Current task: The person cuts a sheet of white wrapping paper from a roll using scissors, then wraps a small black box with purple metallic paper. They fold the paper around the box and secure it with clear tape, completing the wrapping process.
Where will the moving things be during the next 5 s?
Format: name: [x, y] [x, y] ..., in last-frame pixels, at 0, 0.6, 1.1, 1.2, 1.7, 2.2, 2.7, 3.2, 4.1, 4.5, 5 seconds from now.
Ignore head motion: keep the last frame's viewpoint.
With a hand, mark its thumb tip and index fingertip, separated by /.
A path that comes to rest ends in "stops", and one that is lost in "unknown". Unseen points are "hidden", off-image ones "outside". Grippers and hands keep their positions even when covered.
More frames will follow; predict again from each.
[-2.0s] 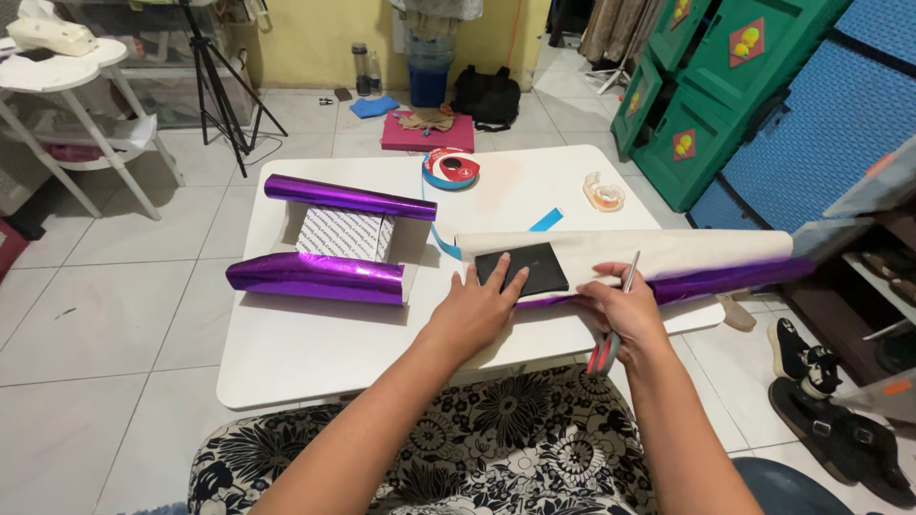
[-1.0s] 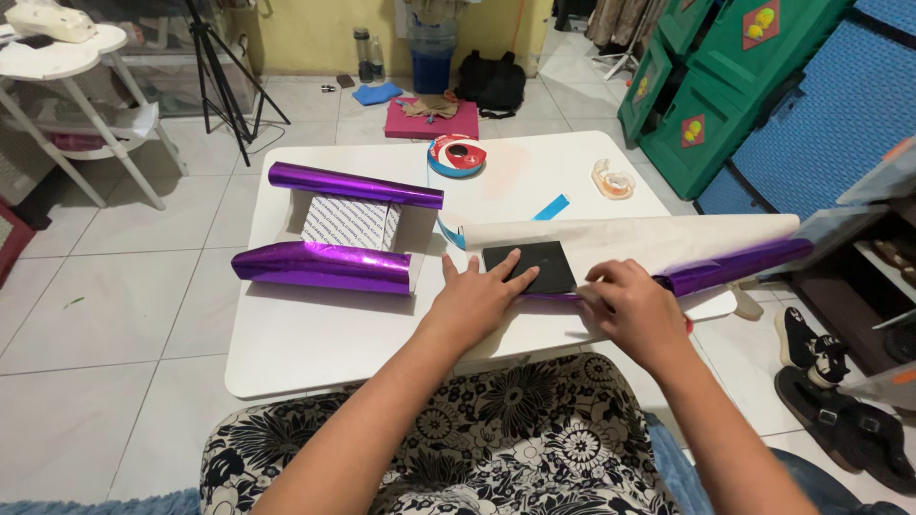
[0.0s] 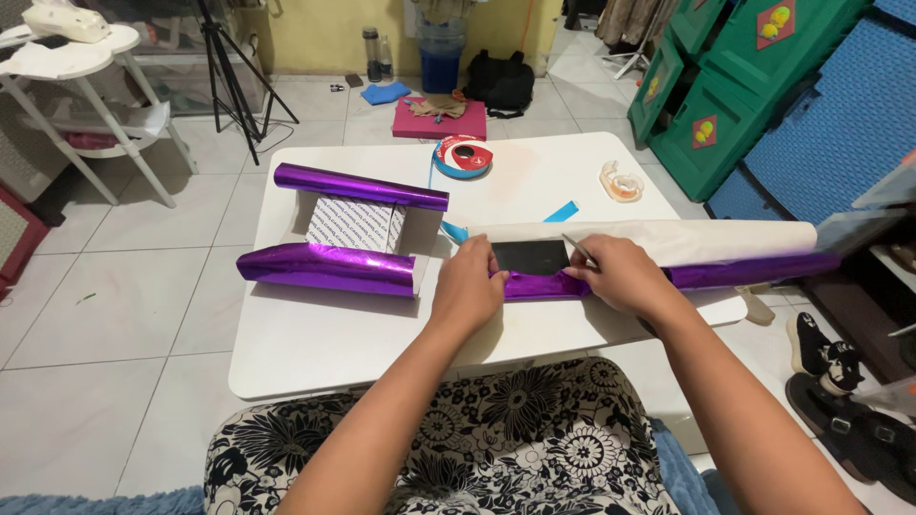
scissors with grey and red handles: [584, 253] [573, 250] [582, 267] [582, 265] [580, 270] [584, 264] [585, 273] [647, 318] [625, 206] [608, 202] [614, 176]
small flat black box: [530, 259] [533, 255] [524, 273] [524, 273] [522, 283] [522, 279] [521, 282] [532, 280] [535, 268] [536, 275] [535, 276]
roll of purple wrapping paper with white backing: [680, 257] [679, 250] [673, 250] [672, 249] [670, 247] [674, 243] [675, 244] [662, 248] [676, 261] [655, 268] [653, 255]
left hand: [507, 272]/[492, 269] [507, 239]/[483, 229] [524, 246]/[508, 245] [518, 257]/[497, 249] [506, 239]/[496, 219] [521, 288]/[519, 241] [517, 286]/[512, 240] [535, 297]/[549, 261] [562, 299]/[551, 245] [562, 306]/[550, 252] [561, 303]/[548, 255]
right hand: [570, 275]/[579, 268] [569, 270]/[564, 250] [571, 285]/[577, 271] [575, 285]/[589, 276] [570, 291]/[575, 275] [570, 284]/[576, 272] [570, 281]/[590, 278] [598, 323]/[582, 292] [610, 225]/[613, 219] [541, 207]/[576, 224] [586, 214]/[583, 204]

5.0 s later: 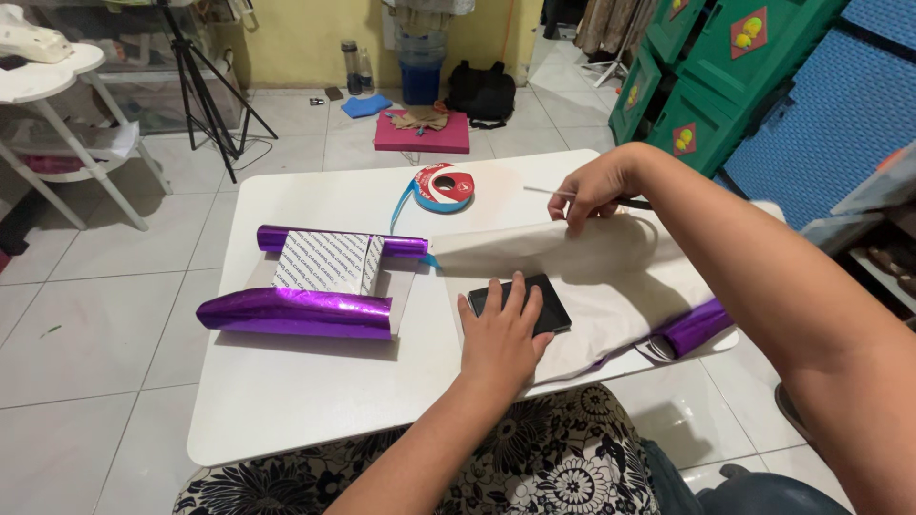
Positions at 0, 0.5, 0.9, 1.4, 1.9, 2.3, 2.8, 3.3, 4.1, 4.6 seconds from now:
scissors with grey and red handles: [601, 199] [582, 193] [577, 183] [559, 138] [678, 375] [688, 328] [696, 351] [656, 463] [644, 448] [645, 417]
small flat black box: [521, 308] [522, 303] [521, 306] [505, 294] [508, 294] [505, 288] stops
roll of purple wrapping paper with white backing: [644, 283] [646, 275] [632, 272] [612, 258] [640, 262] [654, 262] [668, 269] [649, 269] [642, 263] [643, 263]
left hand: [549, 337]/[535, 285] [551, 335]/[537, 283] [567, 371]/[537, 283] [545, 362]/[522, 272] [562, 364]/[523, 269] [566, 359]/[548, 278] [576, 363]/[566, 291] [589, 371]/[551, 269] [563, 325]/[528, 268] [567, 336]/[548, 278]
right hand: [573, 239]/[570, 227] [566, 233]/[553, 212] [550, 219]/[547, 199] [541, 175]/[537, 164] [661, 302]/[625, 337] [663, 345]/[652, 294] [694, 358]/[678, 333] [668, 486]/[626, 454] [639, 468]/[628, 427] [661, 439]/[631, 433]

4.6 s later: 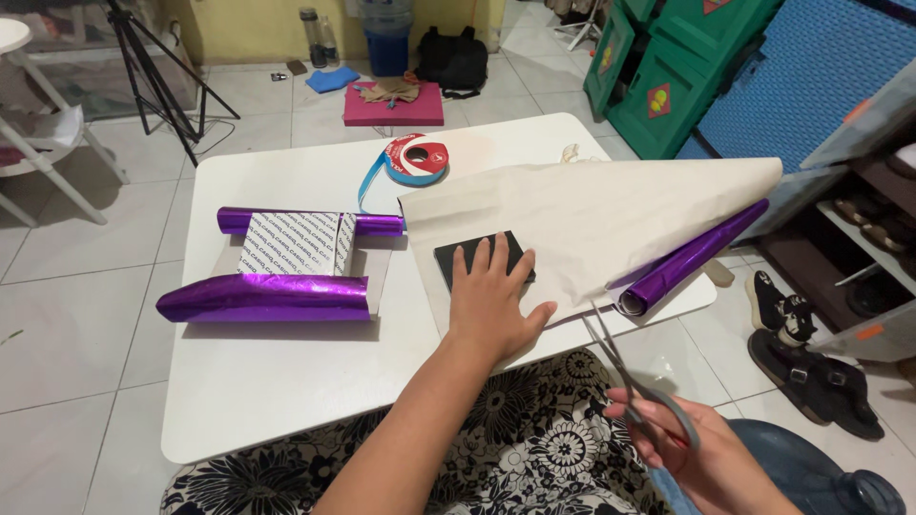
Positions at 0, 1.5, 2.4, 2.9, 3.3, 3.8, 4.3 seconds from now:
scissors with grey and red handles: [630, 381] [613, 363] [603, 333] [604, 338] [605, 339] [594, 306] [594, 310]
left hand: [551, 306]/[529, 250] [565, 317]/[526, 248] [567, 332]/[540, 266] [567, 332]/[545, 277] stops
right hand: [646, 400]/[617, 397] [616, 388]/[605, 381] [609, 351]/[599, 352] [602, 357]/[597, 357] [608, 356]/[600, 355] [599, 320]/[597, 330] [592, 326]/[589, 328]

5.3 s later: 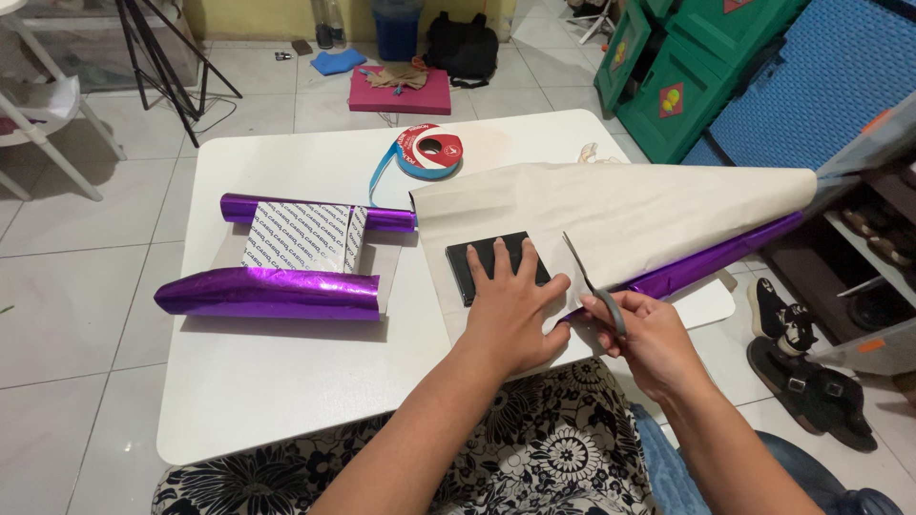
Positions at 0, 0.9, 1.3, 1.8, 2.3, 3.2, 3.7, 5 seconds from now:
scissors with grey and red handles: [595, 290] [584, 265] [587, 265] [658, 240] [619, 254] [622, 258] [590, 252] [584, 250]
roll of purple wrapping paper with white backing: [644, 232] [639, 224] [639, 221] [641, 220] [654, 215] [660, 220] [665, 224] [668, 231]
left hand: [563, 329]/[560, 285] [567, 316]/[551, 303] [568, 314]/[549, 306] [567, 310]/[554, 298] [563, 290]/[557, 272] [550, 278]/[549, 268] [554, 286]/[553, 272] [565, 305]/[564, 287]
right hand: [590, 298]/[591, 312] [584, 272]/[588, 290] [583, 274]/[586, 288] [671, 240]/[648, 261] [632, 231]/[598, 259] [651, 243]/[632, 263] [597, 258]/[580, 266] [581, 258]/[581, 275]

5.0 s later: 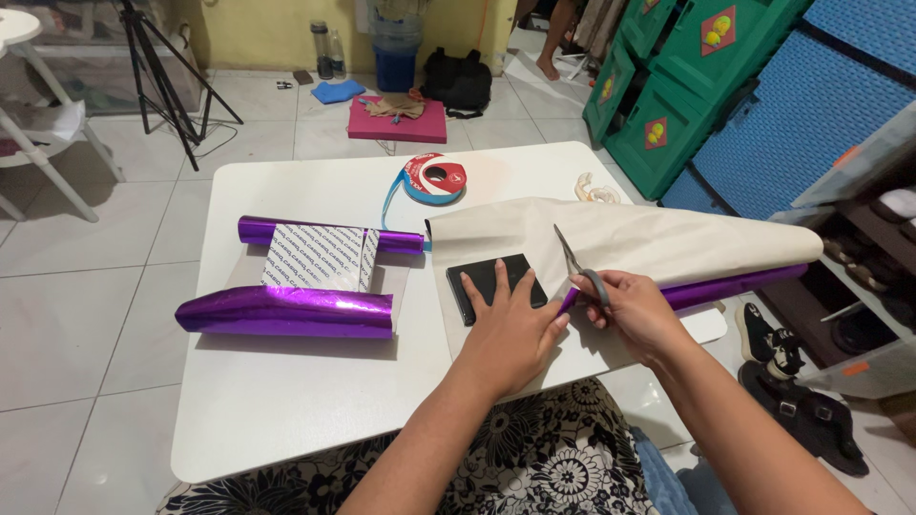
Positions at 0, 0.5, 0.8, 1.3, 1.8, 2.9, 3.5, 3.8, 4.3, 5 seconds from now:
scissors with grey and red handles: [580, 270] [578, 272] [576, 262] [580, 257] [646, 219] [632, 237] [624, 258] [606, 265] [600, 282] [602, 281]
small flat black box: [497, 288] [497, 288] [497, 289] [519, 286] [505, 287] stops
roll of purple wrapping paper with white backing: [658, 253] [660, 252] [662, 253] [668, 249] [666, 271] [658, 273] [677, 268] [681, 263] stops
curled purple metallic paper sheet: [291, 310] [291, 310] [291, 310] [291, 310] [294, 317] [229, 277] stops
left hand: [564, 322]/[562, 305] [566, 329]/[563, 313] [566, 330]/[564, 315] [538, 278]/[507, 262] [463, 221]/[401, 194] [473, 211]/[470, 201] [464, 219]/[475, 186] [458, 219]/[452, 178] [545, 192]/[508, 196] [553, 193]/[570, 175]
right hand: [578, 278]/[578, 294] [574, 282]/[570, 289] [572, 270]/[569, 282] [591, 257]/[583, 274] [669, 215]/[639, 230] [666, 230]/[638, 248] [648, 247]/[628, 280] [616, 258]/[600, 284] [613, 283]/[592, 300] [606, 290]/[586, 295]

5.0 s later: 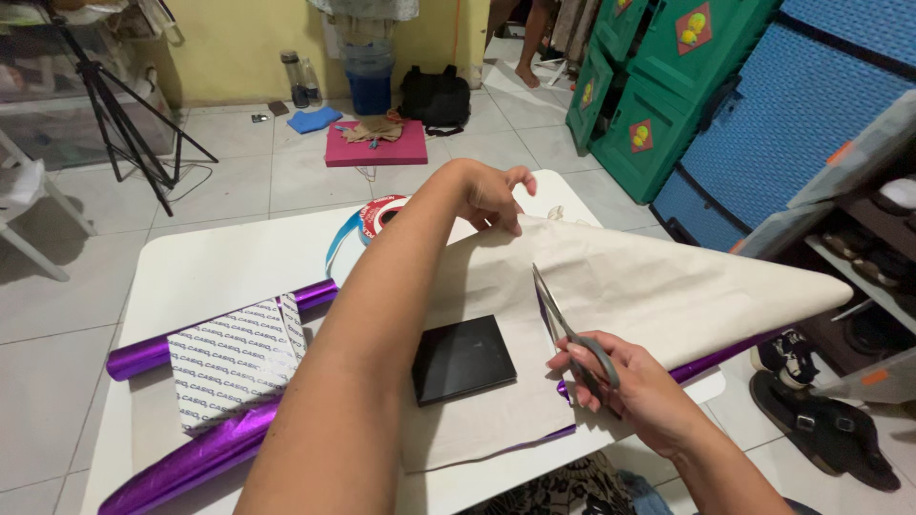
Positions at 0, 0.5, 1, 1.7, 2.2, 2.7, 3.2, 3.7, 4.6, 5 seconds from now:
scissors with grey and red handles: [571, 335] [567, 329] [568, 335] [566, 317] [561, 305] [558, 300] [551, 292] [560, 302] [641, 290] [700, 213]
roll of purple wrapping paper with white backing: [666, 298] [666, 298] [669, 303] [674, 297] [669, 297] [668, 298] [670, 295] [670, 296] [633, 279] [655, 258]
cut sheet of white-backed wrapping paper: [487, 372] [476, 357] [471, 353] [470, 342] [466, 342] [465, 341] [465, 338] [462, 338] [448, 371] [448, 371]
left hand: [515, 233]/[532, 211] [496, 247]/[544, 235] [489, 243]/[533, 233] [497, 240]/[542, 226] [500, 246]/[543, 233] [501, 246]/[545, 233] [501, 246]/[545, 233] [499, 244]/[545, 232] [487, 206]/[493, 182] [661, 318]/[586, 272]
right hand: [575, 347]/[557, 350] [567, 346]/[551, 346] [569, 354]/[564, 353] [568, 342]/[558, 337] [567, 327]/[552, 325] [564, 321]/[549, 318] [559, 311]/[543, 307] [566, 317]/[556, 322] [674, 334]/[658, 290] [688, 251]/[689, 222]

